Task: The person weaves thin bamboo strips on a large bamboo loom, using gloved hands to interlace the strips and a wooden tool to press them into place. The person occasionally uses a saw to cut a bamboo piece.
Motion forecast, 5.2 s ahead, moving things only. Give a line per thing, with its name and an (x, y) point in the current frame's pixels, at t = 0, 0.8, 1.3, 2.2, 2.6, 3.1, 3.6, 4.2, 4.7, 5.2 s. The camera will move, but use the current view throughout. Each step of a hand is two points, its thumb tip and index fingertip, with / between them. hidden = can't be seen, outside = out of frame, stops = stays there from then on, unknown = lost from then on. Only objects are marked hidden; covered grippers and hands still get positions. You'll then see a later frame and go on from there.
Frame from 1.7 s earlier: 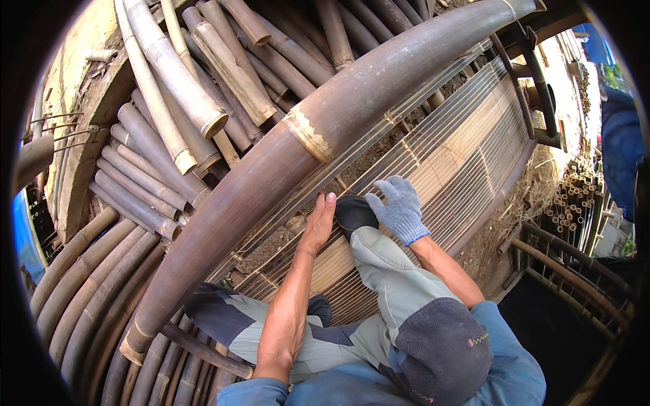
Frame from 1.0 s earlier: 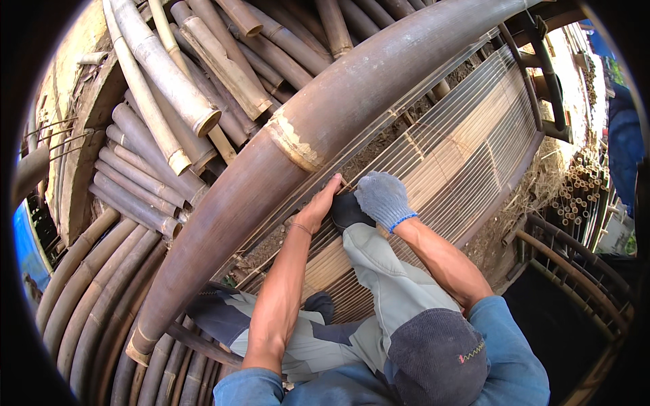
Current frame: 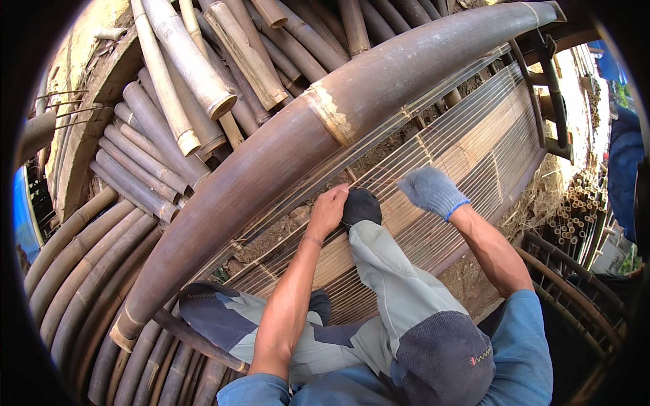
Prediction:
thin reddish-brown binding strip: (374, 182) (359, 207) (316, 243) (269, 269) (265, 272) (245, 269) (233, 265) (232, 286) (237, 296) (305, 246)
left hand: (343, 187)/(344, 184) (239, 264)/(242, 253) (292, 256)/(291, 252) (228, 274)/(214, 267) (221, 276)/(222, 279) (221, 261)/(224, 254) (243, 257)/(244, 254) (232, 271)/(236, 267) (235, 278)/(243, 276) (233, 265)/(240, 264)
right hand: (397, 188)/(407, 193) (484, 172)/(488, 171) (320, 223)/(315, 212) (233, 324)/(237, 318) (197, 313)/(201, 303) (201, 367)/(203, 337) (256, 245)/(262, 242) (248, 272)/(240, 263) (256, 288)/(252, 287) (386, 314)/(398, 306)

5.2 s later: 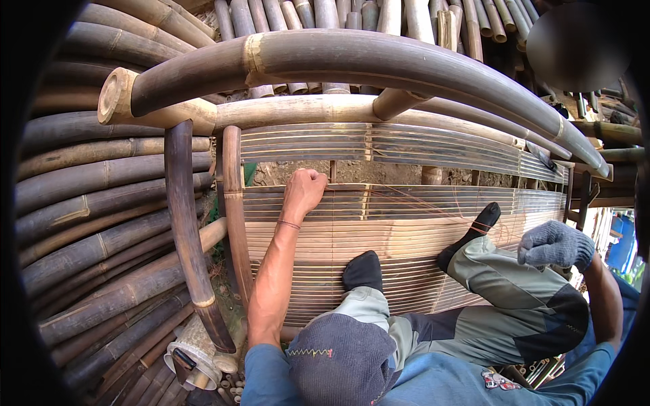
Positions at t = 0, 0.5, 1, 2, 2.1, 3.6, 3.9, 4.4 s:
thin reddish-brown binding strip: (427, 203) (457, 212) (396, 195) (351, 187) (348, 186) (536, 232) (536, 232) (455, 204)
long dark bamboo slat: (427, 188) (427, 188) (427, 188) (427, 188) (427, 188) (447, 178) (442, 171) (430, 184)
left hand: (320, 175)/(319, 183) (323, 172)/(321, 173) (327, 186)/(321, 191) (327, 198)/(326, 199) (327, 198)/(326, 199) (291, 173)/(286, 155) (289, 176)/(285, 164) (360, 195)/(324, 180)
right hand: (527, 262)/(527, 264) (596, 255)/(595, 253) (451, 221)/(440, 181) (375, 169)/(377, 181) (382, 169)/(382, 179) (418, 163)/(413, 171) (419, 164)/(416, 172) (562, 179)/(548, 178)

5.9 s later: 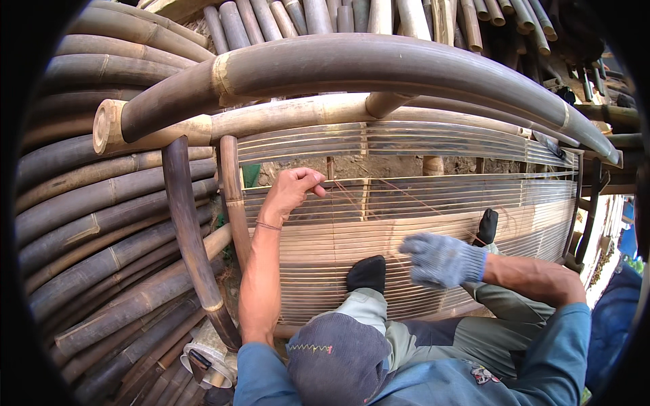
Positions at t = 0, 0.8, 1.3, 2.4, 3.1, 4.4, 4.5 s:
thin reddish-brown binding strip: (396, 190) (408, 199) (407, 198) (414, 199) (385, 201) (355, 190) (333, 184)
long dark bamboo slat: (427, 180) (425, 178) (426, 179) (440, 177) (435, 179) (454, 179) (434, 177)
left hand: (321, 178)/(323, 181) (317, 178)/(316, 169) (322, 182)/(315, 171) (380, 173)/(360, 182) (368, 175)/(352, 179) (321, 179)/(311, 187) (323, 181)/(316, 180)
right hand: (420, 280)/(424, 273) (596, 304)/(596, 303) (522, 213)/(519, 187) (508, 226)/(507, 210) (448, 168)/(444, 171) (405, 209)/(397, 174) (346, 192)/(346, 170)

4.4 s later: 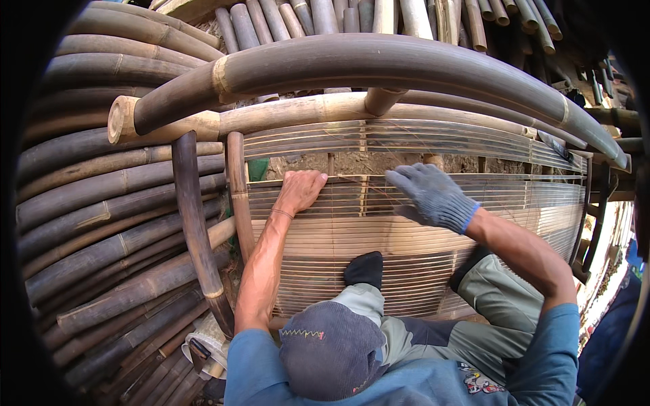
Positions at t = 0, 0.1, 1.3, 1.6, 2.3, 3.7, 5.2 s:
thin reddish-brown binding strip: (361, 188) (338, 181) (347, 175) (344, 208) (419, 169) (500, 180) (483, 173)
long dark bamboo slat: (452, 178) (431, 173) (454, 136) (454, 136) (450, 164) (498, 177) (498, 178)
left hand: (326, 175)/(316, 183) (328, 177)/(322, 176) (328, 189)/(326, 189) (332, 193)/(331, 191) (324, 187)/(321, 179) (463, 188)/(445, 185) (457, 164)/(453, 165)
right hand: (406, 208)/(399, 172) (350, 189)/(350, 167) (408, 133)/(405, 154) (348, 229)/(354, 233) (496, 152)/(487, 168) (526, 174)/(515, 184) (521, 168)/(521, 177)

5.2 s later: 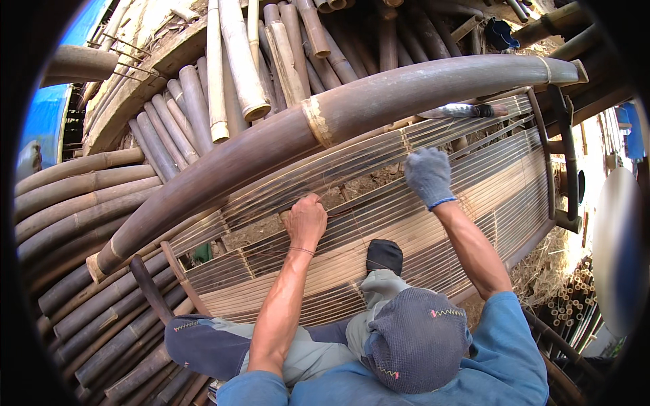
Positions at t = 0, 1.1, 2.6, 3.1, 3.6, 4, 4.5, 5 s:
thin reddish-brown binding strip: (355, 193) (370, 238) (361, 200) (358, 214) (361, 220) (352, 219) (365, 225) (341, 238)
left hand: (315, 202)/(318, 201) (341, 210)/(346, 217) (348, 211)/(345, 209) (349, 212)/(346, 216) (347, 211)/(344, 210) (318, 223)/(304, 221) (364, 240)/(370, 213) (355, 246)/(346, 233)
right hand: (410, 160)/(417, 168) (413, 272)/(405, 268) (389, 193)/(389, 207) (366, 223)/(374, 228) (374, 231)/(379, 236) (363, 230)/(367, 233) (368, 228)/(371, 226) (351, 250)/(353, 248)

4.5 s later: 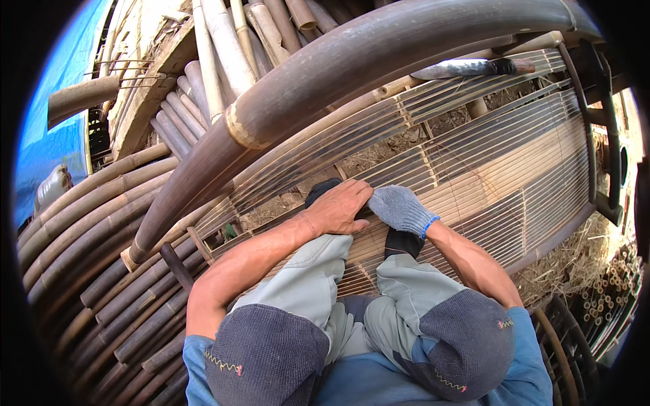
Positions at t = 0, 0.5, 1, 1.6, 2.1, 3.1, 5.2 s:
thin reddish-brown binding strip: (369, 206) (341, 220) (444, 181) (444, 155) (473, 143) (413, 140) (424, 144)
left hand: (366, 223)/(372, 194) (353, 230)/(343, 216) (373, 234)/(372, 224) (418, 176)/(440, 156) (406, 153)/(409, 146) (415, 136)/(405, 139) (418, 129)/(419, 127)
right hand: (375, 209)/(378, 206) (352, 233)/(355, 230) (420, 218)/(418, 221) (441, 176)/(445, 179) (540, 126)/(539, 133) (424, 137)/(425, 136) (459, 156)/(460, 143)

